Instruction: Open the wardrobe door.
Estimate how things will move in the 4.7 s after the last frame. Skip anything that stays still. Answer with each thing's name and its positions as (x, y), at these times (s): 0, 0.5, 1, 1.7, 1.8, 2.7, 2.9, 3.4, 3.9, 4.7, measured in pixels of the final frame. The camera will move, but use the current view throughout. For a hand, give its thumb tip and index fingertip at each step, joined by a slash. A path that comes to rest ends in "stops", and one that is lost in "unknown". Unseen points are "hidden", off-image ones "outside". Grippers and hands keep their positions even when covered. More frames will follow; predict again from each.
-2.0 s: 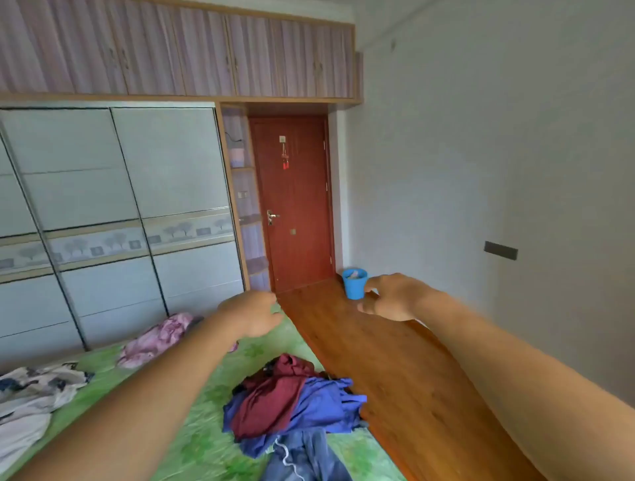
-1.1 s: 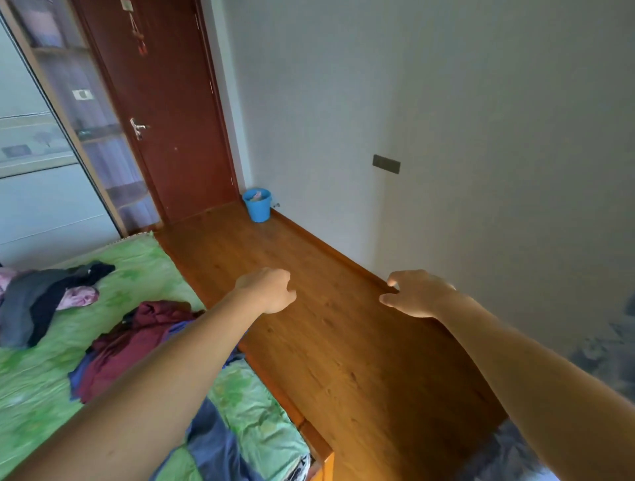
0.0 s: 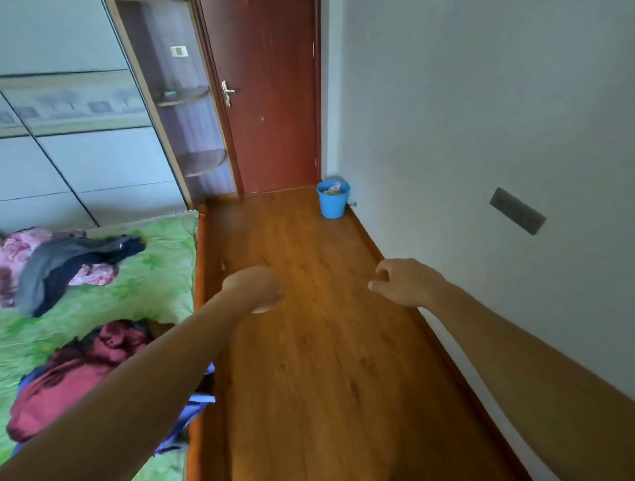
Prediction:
white sliding wardrobe door: (79, 89) (79, 89) (79, 89) (79, 89) (79, 89) (79, 89) (79, 89) (79, 89) (79, 89) (70, 45)
left hand: (282, 286)/(272, 283) (273, 219)/(263, 223) (218, 165)/(211, 167) (185, 114)/(178, 116) (179, 109)/(172, 112) (129, 85)/(120, 86) (124, 85)/(114, 85) (114, 89)/(103, 90) (91, 89)/(88, 89) (89, 79)/(92, 77)
right hand: (369, 281)/(377, 271) (331, 204)/(332, 200) (265, 145)/(268, 144) (215, 99)/(216, 100) (209, 95)/(209, 97) (144, 75)/(140, 73) (135, 73)/(130, 71) (124, 79)/(118, 78) (102, 88)/(103, 89) (92, 72)/(98, 73)

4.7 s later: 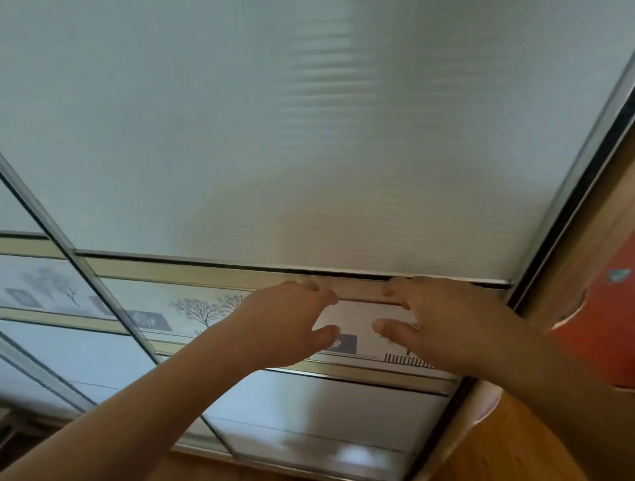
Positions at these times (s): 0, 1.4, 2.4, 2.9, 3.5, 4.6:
white sliding wardrobe door: (308, 178) (242, 168) (43, 181) outside outside outside
left hand: (340, 322)/(342, 289) (262, 281)/(250, 260) (181, 280)/(135, 240) (137, 277)/(71, 235) (104, 276)/(38, 235) (199, 217)/(187, 217)
right hand: (369, 321)/(375, 291) (342, 272)/(333, 189) (190, 229)/(170, 171) (130, 213)/(92, 167) (91, 211)/(37, 168) (254, 192)/(269, 188)

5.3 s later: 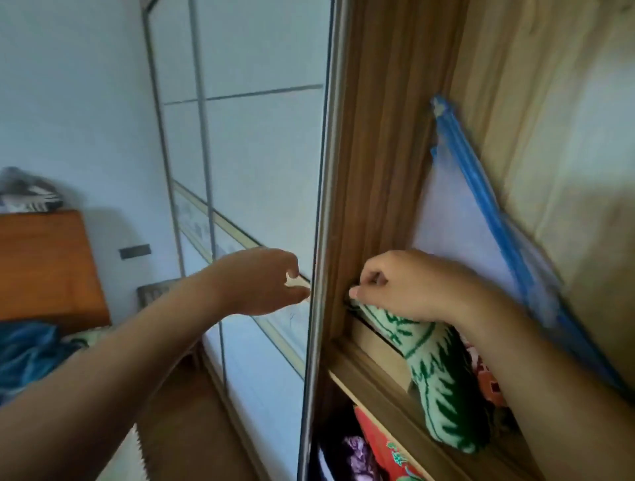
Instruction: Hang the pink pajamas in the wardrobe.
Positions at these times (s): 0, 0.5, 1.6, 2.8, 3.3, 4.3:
left hand: (313, 288)/(300, 275) (46, 406)/(25, 403) outside outside outside unknown
right hand: (344, 289)/(365, 293) (102, 377)/(118, 365) outside outside outside outside

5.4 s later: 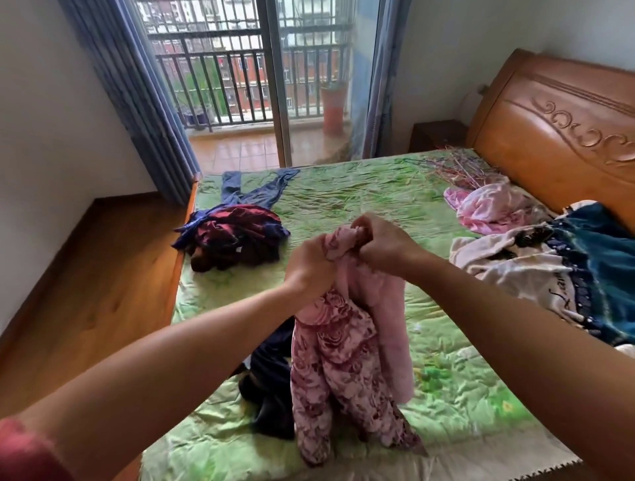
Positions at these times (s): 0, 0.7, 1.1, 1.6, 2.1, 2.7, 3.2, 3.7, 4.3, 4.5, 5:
pink floral pajama top: (349, 337) (298, 299) (312, 296) (335, 252) (397, 293) (632, 431) outside hidden hidden hidden hidden
left hand: (336, 258)/(342, 253) (267, 201)/(274, 190) (236, 212)/(242, 194) (272, 170)/(262, 169) (358, 156)/(362, 163) outside outside unknown
right hand: (358, 253)/(351, 234) (338, 226)/(352, 214) (380, 200)/(386, 187) (476, 187)/(479, 184) (542, 200)/(551, 201) outside unknown

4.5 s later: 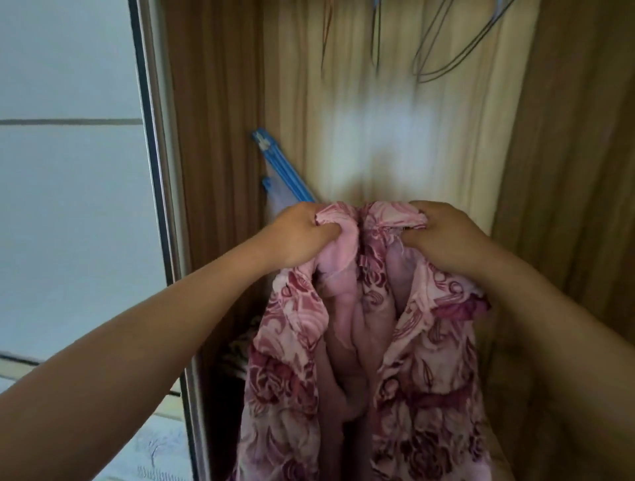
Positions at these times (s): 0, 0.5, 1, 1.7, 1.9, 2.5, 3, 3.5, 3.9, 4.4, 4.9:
pink floral pajama top: (362, 347) (369, 250) (407, 173) (380, 336) (375, 349) (387, 309) stops
blue wire hanger: (376, 30) (376, 30) (376, 30) (376, 30) (376, 30) (376, 30) (376, 30) (359, 16) (367, 9) outside (423, 10)
left hand: (334, 226)/(330, 239) (330, 174)/(334, 186) (335, 95)/(330, 99) (335, 284)/(329, 279) (341, 287)/(330, 282) (379, 203)/(370, 187) (407, 88)/(396, 74) (352, 98)/(349, 83) (339, 87)/(337, 74) (346, 69)/(346, 56) (354, 75)/(353, 57)
right hand: (399, 233)/(389, 223) (430, 186)/(427, 185) (489, 102)/(491, 97) (431, 310)/(436, 304) (424, 318)/(428, 308) (423, 182)/(428, 185) (423, 43)/(434, 55) outside/(360, 3) outside/(337, 3) outside outside

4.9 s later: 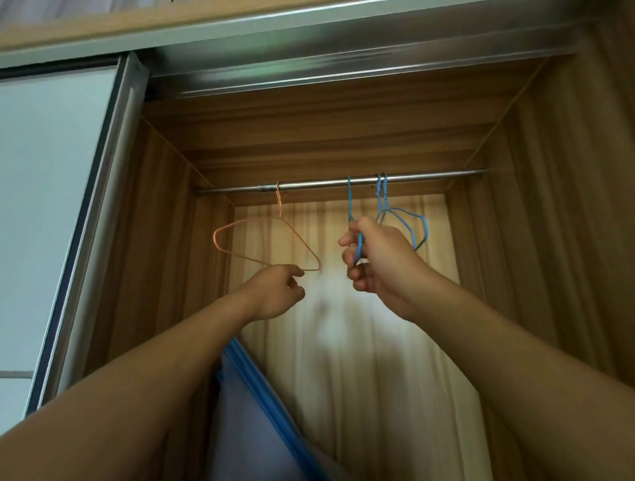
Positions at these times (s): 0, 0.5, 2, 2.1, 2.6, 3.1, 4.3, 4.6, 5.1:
pink floral pajama top: outside outside outside outside outside outside (555, 407) (530, 324) (511, 272)
blue wire hanger: (356, 238) (339, 400) outside outside outside (414, 419) (562, 288) (511, 226) (468, 191)
left hand: (302, 287)/(301, 269) (326, 384)/(328, 392) outside outside outside (362, 459)/(355, 411) (472, 307)/(465, 293) (452, 245)/(458, 239) (434, 215)/(429, 211)
right hand: (352, 229)/(341, 244) (437, 416)/(415, 438) outside outside outside (447, 450)/(447, 430) (563, 272)/(582, 257) (519, 194)/(500, 167) (484, 170)/(481, 160)

